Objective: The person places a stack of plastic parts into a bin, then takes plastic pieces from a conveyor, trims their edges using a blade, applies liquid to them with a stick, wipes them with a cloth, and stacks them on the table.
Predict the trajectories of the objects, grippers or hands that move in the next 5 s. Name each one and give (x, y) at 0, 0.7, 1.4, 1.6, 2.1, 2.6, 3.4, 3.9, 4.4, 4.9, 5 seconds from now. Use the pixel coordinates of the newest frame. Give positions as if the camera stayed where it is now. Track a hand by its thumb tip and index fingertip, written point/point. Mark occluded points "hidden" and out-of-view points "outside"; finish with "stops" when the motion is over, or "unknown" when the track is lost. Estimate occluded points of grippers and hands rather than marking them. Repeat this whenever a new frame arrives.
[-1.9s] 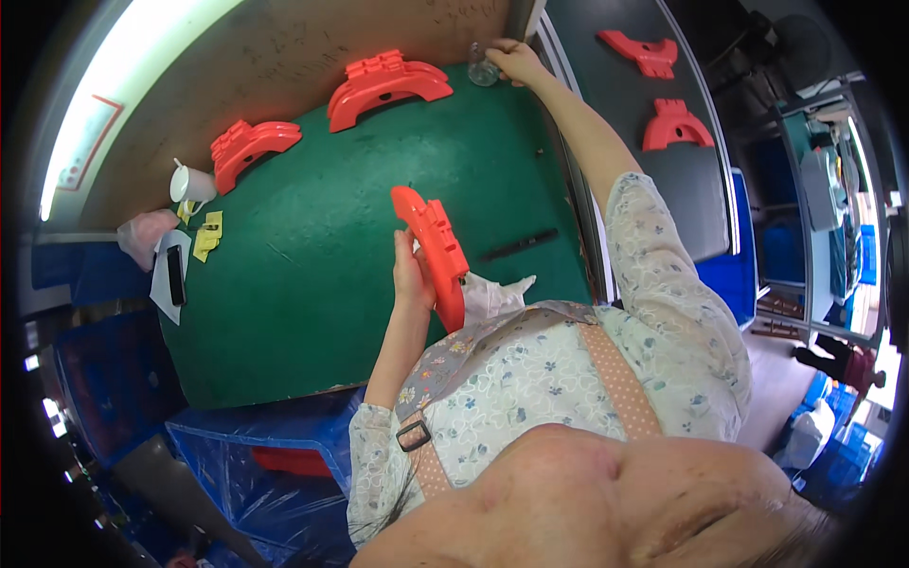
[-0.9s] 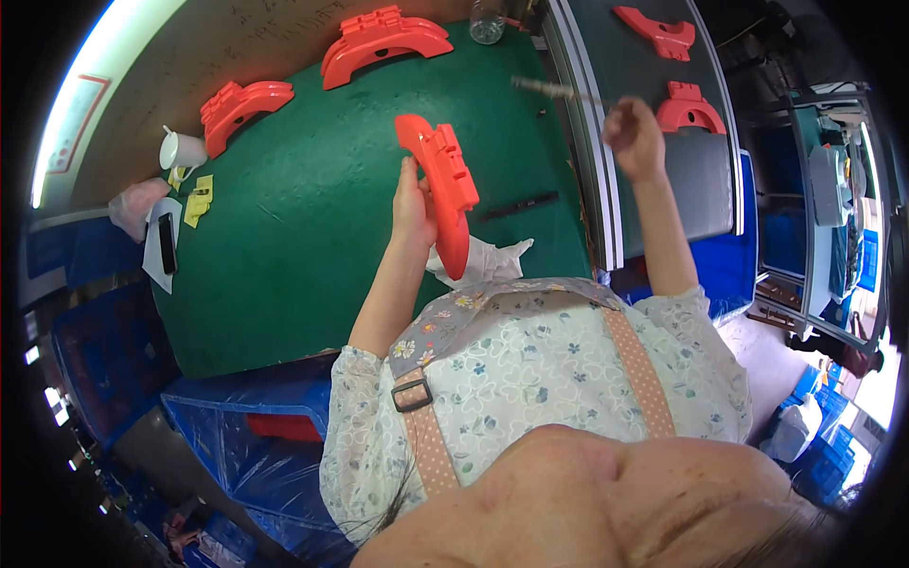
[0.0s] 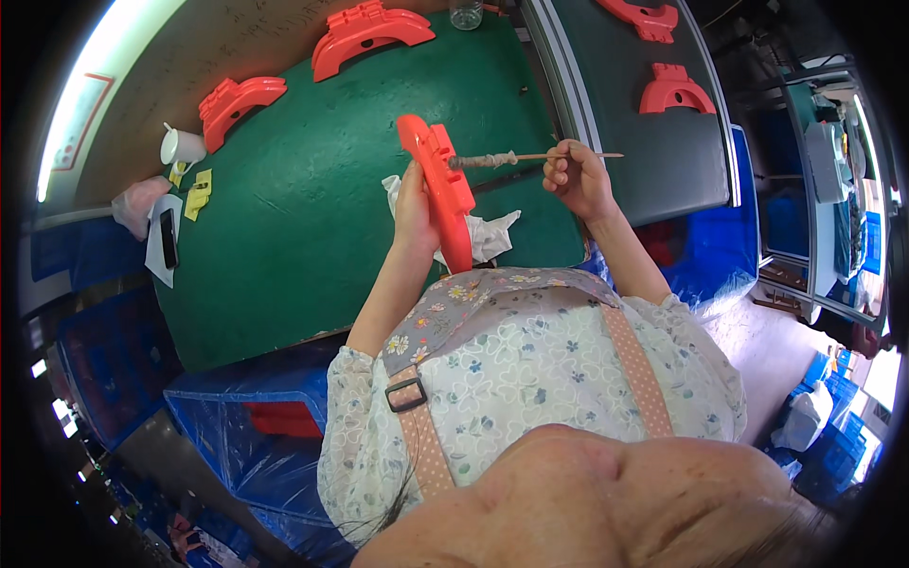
red arched plastic part: (443, 182) (410, 173) (376, 176) (385, 191) (373, 222) (342, 316) (320, 304) (366, 259) (375, 259) (378, 250) (383, 252)
thin wooden swab stick: (530, 156) (537, 25) hidden hidden hidden hidden hidden (496, 5) stops
white wiping cloth: (483, 234) (483, 234) (461, 238) (457, 244) (427, 178) (411, 154) (434, 216) (408, 208) (423, 213) stops
left hand: (413, 156)/(437, 156) (380, 165)/(402, 152) (358, 175)/(367, 171) (361, 188)/(367, 184) (371, 206)/(369, 193) (372, 204)/(368, 195) (335, 235)/(333, 230) (346, 243)/(340, 225) (351, 231)/(367, 211) (354, 228)/(368, 208) (361, 229)/(374, 209)
right hand: (568, 147)/(563, 152) (557, 23)/(544, 25) (490, 245)/(475, 220) (483, 247)/(471, 230) (416, 194)/(415, 174) (402, 163)/(397, 159) (432, 227)/(435, 224) (399, 194)/(394, 189) (398, 192)/(388, 200) (400, 211)/(393, 203) (398, 208)/(389, 204)

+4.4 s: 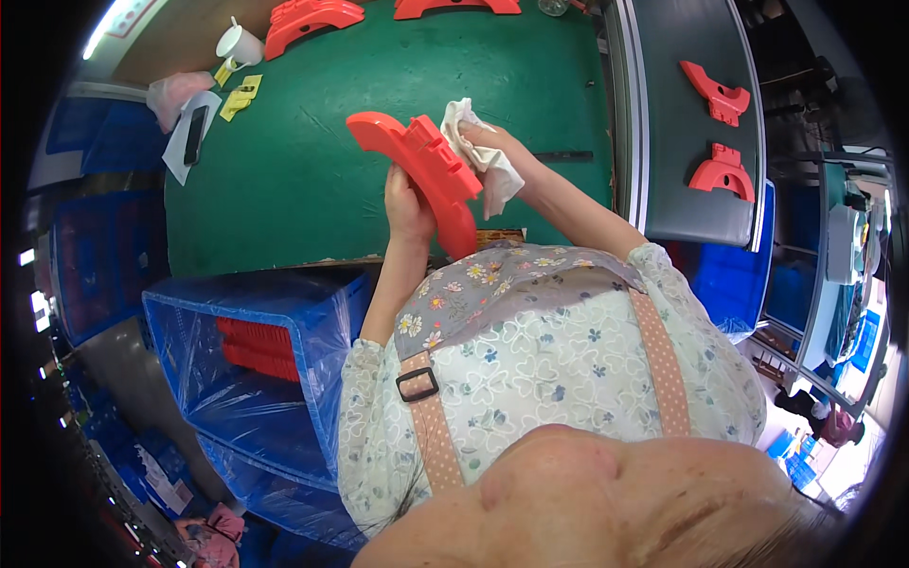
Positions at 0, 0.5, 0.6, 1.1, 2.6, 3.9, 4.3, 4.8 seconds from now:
red arched plastic part: (432, 169) (435, 164) (441, 167) (420, 149) (280, 27) (152, 274) stops
white wiping cloth: (480, 153) (478, 146) (478, 146) (490, 126) (455, 151) (433, 162) (399, 181) (343, 177)
left hand: (399, 153)/(421, 139) (402, 153)/(421, 138) (408, 156)/(427, 142) (396, 152)/(404, 144) (302, 44)/(319, 45) (430, 145)/(413, 120) (390, 166)/(377, 152) (337, 165)/(333, 155)
right hand: (463, 125)/(447, 132) (463, 139)/(455, 134) (460, 139)/(449, 135) (479, 117)/(472, 113) (374, 78)/(374, 64) (411, 115)/(404, 110) (371, 157)/(359, 150) (337, 154)/(327, 150)

